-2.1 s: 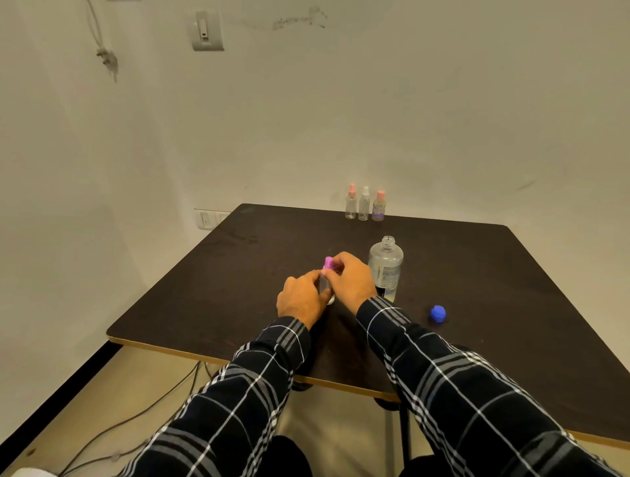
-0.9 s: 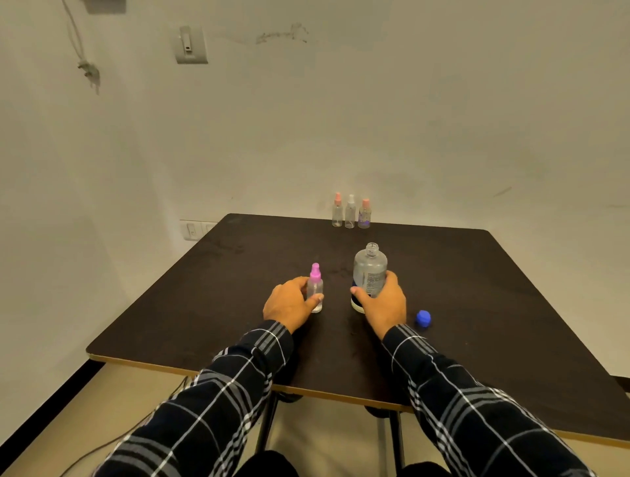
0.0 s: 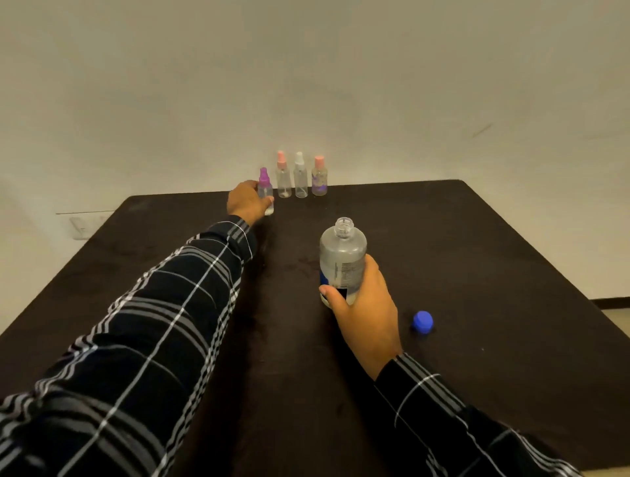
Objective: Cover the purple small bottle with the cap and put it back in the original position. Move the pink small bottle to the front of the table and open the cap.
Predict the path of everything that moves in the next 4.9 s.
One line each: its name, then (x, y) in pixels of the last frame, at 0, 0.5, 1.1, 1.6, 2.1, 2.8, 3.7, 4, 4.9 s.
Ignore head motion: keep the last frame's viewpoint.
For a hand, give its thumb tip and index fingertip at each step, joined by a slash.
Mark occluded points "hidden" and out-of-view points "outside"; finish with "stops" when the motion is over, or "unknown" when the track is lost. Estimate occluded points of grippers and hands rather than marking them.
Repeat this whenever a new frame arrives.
small spray bottle with purple cap: (265, 192) (266, 182) (269, 179) (267, 176) (267, 179) stops
small clear bottle for the pink sprayer: (283, 181) (283, 181) (283, 181) (283, 181) (285, 184) (269, 228) (263, 314) (263, 330) (260, 326)
pink spray cap with tube: (282, 158) (282, 158) (282, 158) (282, 158) (283, 164) (263, 200) (257, 276) (257, 288) (257, 288)
large clear bottle with blue label: (343, 264) (344, 266) (339, 265) (339, 263) (339, 262) (341, 263) (356, 293) stops
left hand: (272, 198)/(263, 191) (270, 187)/(256, 181) (273, 186)/(256, 174) (270, 184)/(251, 168) (278, 171)/(277, 157) (269, 210)/(267, 194) (273, 298)/(262, 277) (270, 313)/(263, 292) (268, 317)/(263, 299)
right hand: (323, 284)/(350, 254) (324, 290)/(354, 266) (323, 289)/(352, 264) (322, 288)/(351, 262) (323, 289)/(352, 262) (322, 294)/(350, 269) (291, 304)/(294, 295) (243, 287)/(266, 283) (238, 295)/(265, 265)

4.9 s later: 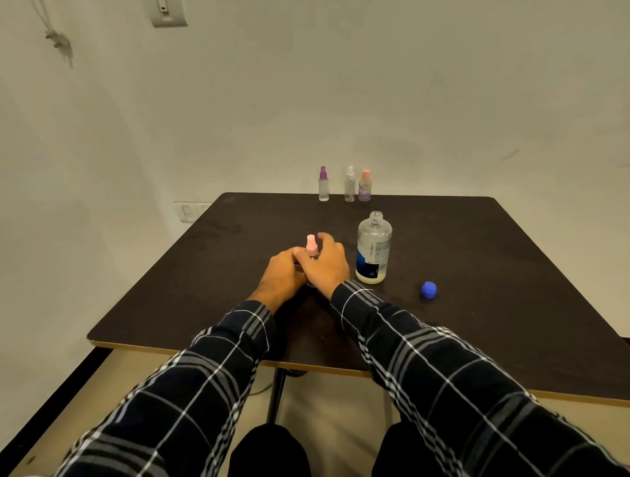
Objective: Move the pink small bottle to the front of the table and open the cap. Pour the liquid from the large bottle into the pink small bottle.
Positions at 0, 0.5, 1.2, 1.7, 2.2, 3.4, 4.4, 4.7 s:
pink spray cap with tube: (312, 244) (312, 243) (312, 243) (330, 238) (329, 296) stops
large clear bottle with blue label: (373, 249) (373, 249) (373, 249) (373, 249) (373, 249) (358, 242) (347, 245) (346, 243)
right hand: (299, 249)/(318, 236) (316, 244)/(312, 236) (308, 250)/(314, 242) (330, 239)/(330, 229) (347, 282)/(344, 273) (351, 260)/(361, 222) (347, 259)/(336, 223) (346, 257)/(335, 222)

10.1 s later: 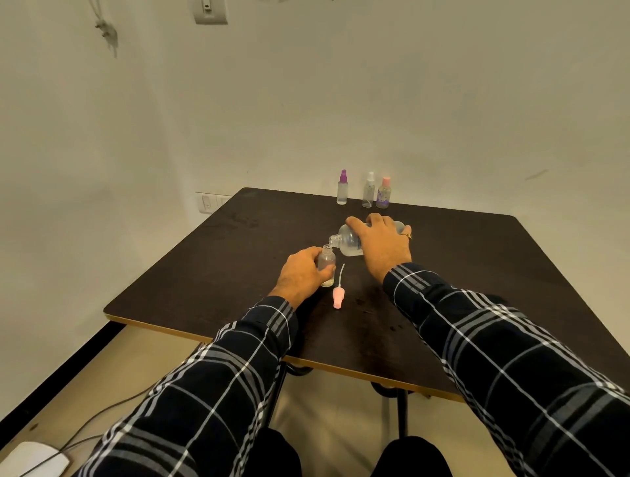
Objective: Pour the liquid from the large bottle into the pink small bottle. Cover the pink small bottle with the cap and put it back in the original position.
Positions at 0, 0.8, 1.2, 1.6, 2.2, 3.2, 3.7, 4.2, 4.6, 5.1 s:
pink spray cap with tube: (339, 296) (339, 296) (339, 296) (338, 294) (368, 243) (329, 244) stops
large clear bottle with blue label: (360, 239) (376, 248) (382, 247) stops
right hand: (362, 256)/(349, 220) (361, 255)/(387, 227) (370, 246)/(399, 234) (330, 297)/(349, 292) (376, 265)/(374, 230) (331, 256)/(329, 238) (324, 244)/(331, 244) (323, 249)/(330, 247) (329, 242)/(328, 239) (325, 250)/(328, 247)

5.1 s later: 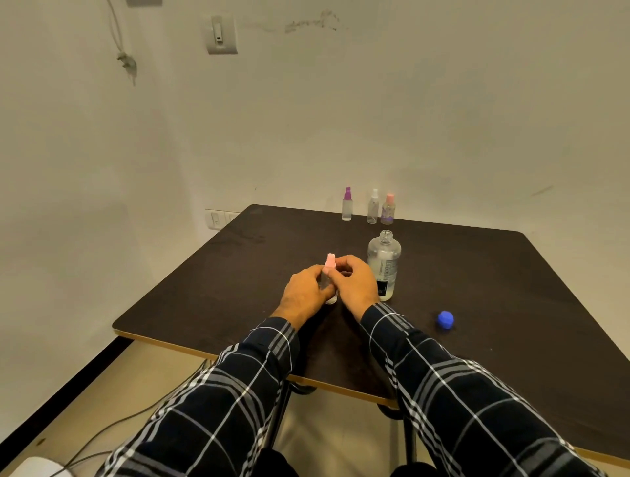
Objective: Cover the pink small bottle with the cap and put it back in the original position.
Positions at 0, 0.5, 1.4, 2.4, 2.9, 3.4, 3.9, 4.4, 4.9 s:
small clear bottle for the pink sprayer: (329, 285) (329, 285) (327, 284) (329, 287) (336, 274) (334, 235) (330, 211) (330, 208) (331, 206)
pink spray cap with tube: (330, 262) (330, 261) (329, 261) (330, 264) (337, 251) (335, 217) (331, 195) stops
large clear bottle with blue label: (383, 266) (383, 266) (383, 266) (383, 266) (385, 256) (391, 235) stops
left hand: (336, 283)/(330, 270) (337, 283)/(329, 269) (335, 283)/(328, 269) (336, 285)/(327, 270) (341, 272)/(333, 257) (339, 235)/(333, 225) (335, 208)/(329, 206) stops
right hand: (327, 267)/(330, 263) (328, 262)/(332, 263) (327, 264)/(332, 263) (372, 279)/(411, 269) (372, 268)/(394, 251) (382, 249)/(400, 234) stops

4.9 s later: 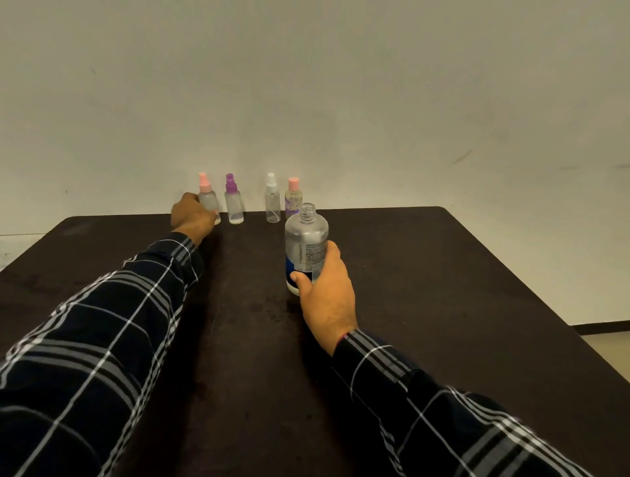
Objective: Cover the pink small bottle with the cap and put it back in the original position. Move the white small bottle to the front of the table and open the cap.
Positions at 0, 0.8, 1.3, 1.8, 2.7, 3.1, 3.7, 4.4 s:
small spray bottle with white cap: (272, 199) (272, 199) (271, 199) (243, 265) (216, 374) (209, 390) (212, 386) (213, 379)
large clear bottle with blue label: (306, 250) (305, 250) (306, 249) (306, 267) (319, 332) stops
left hand: (217, 210)/(199, 203) (269, 199)/(255, 185) (275, 209)/(263, 199) (253, 276)/(239, 263) (235, 378)/(210, 368) (233, 387)/(209, 391) (210, 385)/(207, 393) (228, 391)/(208, 387)
right hand: (294, 270)/(319, 240) (294, 270)/(319, 241) (296, 269)/(322, 239) (295, 294)/(319, 257) (241, 396)/(252, 371) (202, 363)/(219, 351) (222, 364)/(219, 338) (199, 377)/(228, 311)

